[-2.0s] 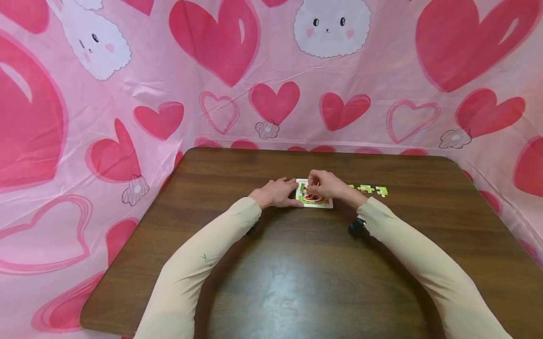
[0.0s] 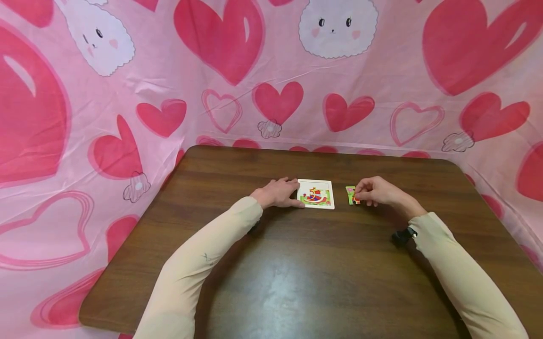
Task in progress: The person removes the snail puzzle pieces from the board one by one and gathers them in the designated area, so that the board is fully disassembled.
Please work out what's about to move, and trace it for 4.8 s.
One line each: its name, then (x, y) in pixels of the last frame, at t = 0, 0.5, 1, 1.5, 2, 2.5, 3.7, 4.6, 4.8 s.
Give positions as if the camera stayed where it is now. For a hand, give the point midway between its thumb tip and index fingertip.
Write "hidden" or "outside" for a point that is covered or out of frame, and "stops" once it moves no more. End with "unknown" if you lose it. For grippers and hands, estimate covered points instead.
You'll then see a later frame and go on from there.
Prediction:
right hand: (358, 198) (360, 200) (360, 200) (360, 200) (348, 195) (334, 193) (318, 195) stops

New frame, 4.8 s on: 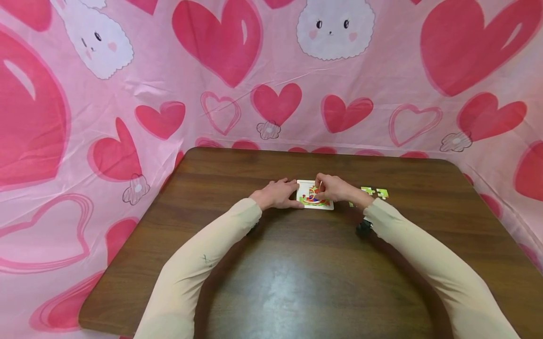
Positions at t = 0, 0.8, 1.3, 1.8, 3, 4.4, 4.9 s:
red and yellow puzzle center piece: (315, 193) (315, 189) (333, 186) (347, 190) (370, 203) stops
right hand: (317, 194) (318, 189) (337, 186) (352, 188) (376, 201) (351, 192) (336, 193)

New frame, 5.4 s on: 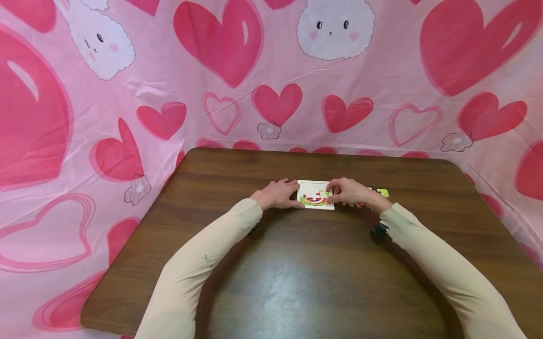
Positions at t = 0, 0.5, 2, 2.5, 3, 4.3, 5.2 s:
green and white puzzle edge piece: (325, 195) (325, 195) (325, 193) (324, 193) (333, 191) (382, 200) (388, 204)
right hand: (329, 198) (328, 199) (325, 196) (328, 198) (336, 196) (385, 203) (392, 205)

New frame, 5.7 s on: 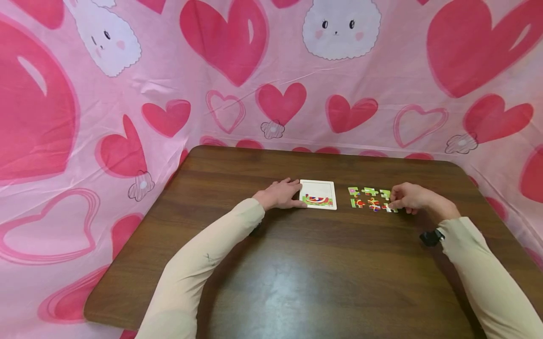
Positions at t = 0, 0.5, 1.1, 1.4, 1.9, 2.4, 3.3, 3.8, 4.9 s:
green puzzle corner piece: (307, 201) (307, 201) (307, 201) (307, 201) (307, 201) (307, 201) (306, 200) (306, 199) (323, 196)
right hand: (393, 206) (368, 196) (336, 197) (326, 198) (317, 200) (312, 201) (312, 202) (312, 200) (328, 197)

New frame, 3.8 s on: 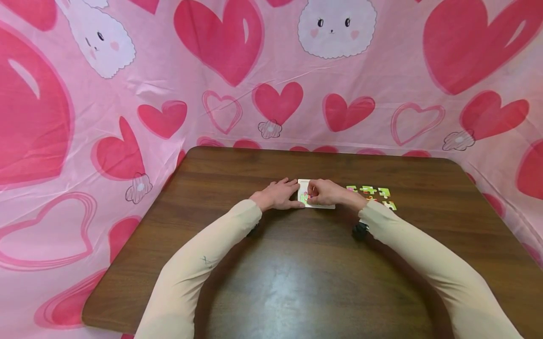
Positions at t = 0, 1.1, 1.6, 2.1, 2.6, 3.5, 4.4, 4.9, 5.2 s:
green puzzle corner piece: (305, 199) (321, 196) (337, 202) (353, 208) (359, 215) stops
right hand: (311, 200) (326, 196) (342, 201) (359, 206) (363, 214) (357, 209) (326, 198) (319, 201) (319, 203)

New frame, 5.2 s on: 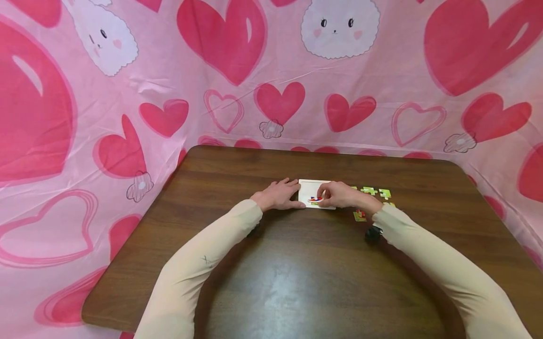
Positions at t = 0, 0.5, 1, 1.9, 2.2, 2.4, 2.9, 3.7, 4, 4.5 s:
striped red and purple puzzle piece: (316, 201) (316, 201) (316, 200) (332, 201) (348, 202) (353, 202) (370, 213) (375, 218) stops
right hand: (320, 203) (320, 203) (320, 201) (341, 201) (355, 203) (362, 205) (378, 212) (383, 216) (380, 215) (353, 204)

